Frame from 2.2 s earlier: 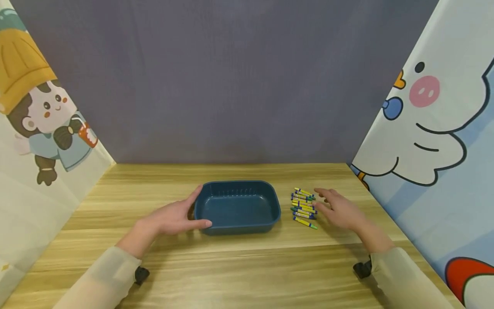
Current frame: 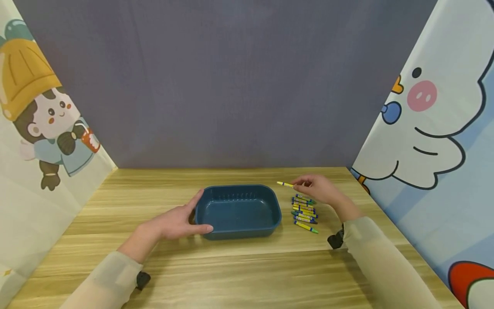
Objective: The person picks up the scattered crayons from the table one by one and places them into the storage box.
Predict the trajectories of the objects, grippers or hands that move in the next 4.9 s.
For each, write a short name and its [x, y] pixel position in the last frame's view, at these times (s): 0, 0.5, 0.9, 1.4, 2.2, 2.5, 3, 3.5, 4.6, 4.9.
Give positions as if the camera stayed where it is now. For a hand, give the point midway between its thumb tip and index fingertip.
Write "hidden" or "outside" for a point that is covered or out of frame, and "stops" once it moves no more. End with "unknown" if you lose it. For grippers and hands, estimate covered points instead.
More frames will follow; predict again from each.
yellow-tipped crayon: [287, 185] [248, 187] [224, 197] [216, 205] stops
right hand: [295, 187] [257, 189] [231, 198] [222, 206] [223, 206] [223, 206] [225, 198] [276, 185] [315, 198] [317, 201]

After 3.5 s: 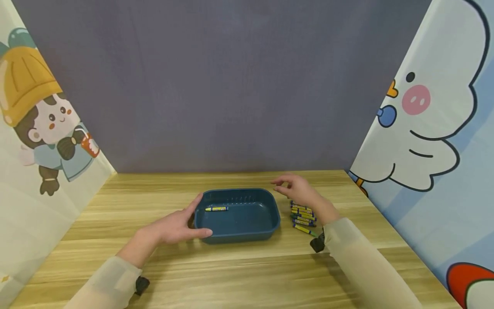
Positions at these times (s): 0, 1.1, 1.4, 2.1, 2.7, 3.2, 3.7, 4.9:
dark crayon with yellow wrapper: hidden [308, 201] [309, 202] [281, 191] [239, 199] [217, 206] [214, 212] [219, 213]
right hand: [275, 187] [313, 201] [315, 204] [288, 193] [245, 200] [221, 206] [217, 213] [220, 206]

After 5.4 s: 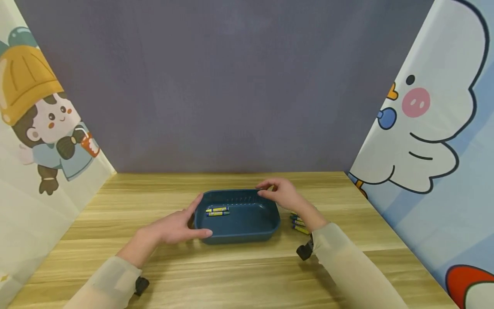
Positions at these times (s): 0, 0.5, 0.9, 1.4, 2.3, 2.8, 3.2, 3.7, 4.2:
green crayon with yellow wrapper: [301, 206] [301, 206] [301, 206] [303, 204] [285, 191] [258, 193] [234, 202] [219, 213] [219, 218]
right hand: [259, 192] [299, 198] [306, 206] [309, 205] [291, 194] [263, 195] [239, 203] [223, 214] [223, 220]

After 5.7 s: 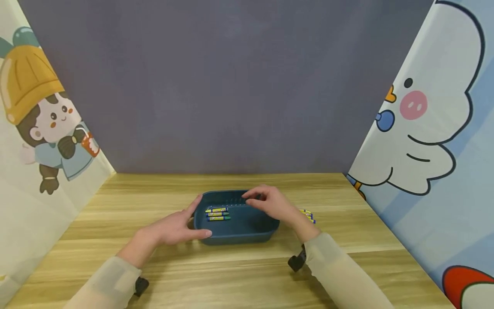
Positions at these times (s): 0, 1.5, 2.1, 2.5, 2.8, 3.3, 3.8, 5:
light green crayon with yellow wrapper: hidden [301, 232] [292, 214] [274, 207] [254, 205] [220, 214] [218, 221] [218, 222]
right hand: [246, 202] [307, 237] [298, 215] [280, 210] [260, 208] [226, 215] [221, 223] [222, 215]

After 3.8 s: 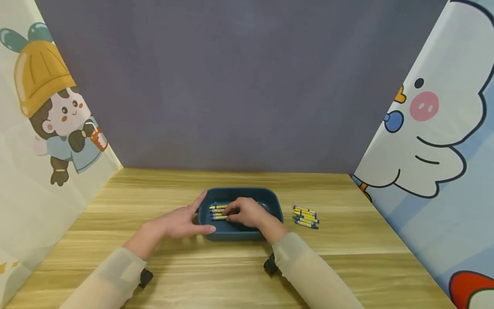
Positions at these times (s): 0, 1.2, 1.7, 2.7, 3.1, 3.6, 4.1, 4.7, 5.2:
black crayon with yellow wrapper: [306, 224] [306, 224] [306, 224] [306, 224] [306, 225] [304, 225] [290, 204] [245, 204] [222, 212]
right hand: [225, 220] [225, 212] [263, 198] [315, 229] [314, 230] [312, 228] [297, 207] [252, 207] [228, 214]

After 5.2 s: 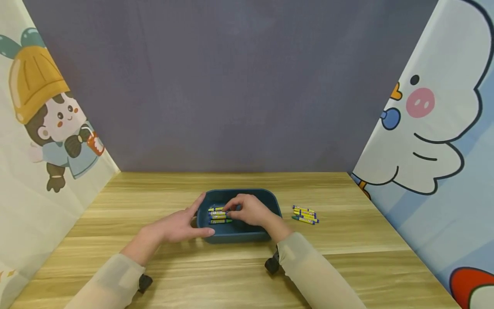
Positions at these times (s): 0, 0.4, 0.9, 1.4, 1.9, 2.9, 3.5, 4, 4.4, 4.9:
black crayon with yellow wrapper: [221, 214] [220, 221] stops
teal crayon with yellow wrapper: [306, 220] [306, 220] [306, 220] [306, 220] [305, 220] [304, 220] [305, 221] [305, 227] [299, 214] [274, 206]
right hand: [227, 216] [226, 222] [227, 226] [226, 223] [251, 202] [313, 222] [312, 228] [312, 231] [308, 216] [281, 208]

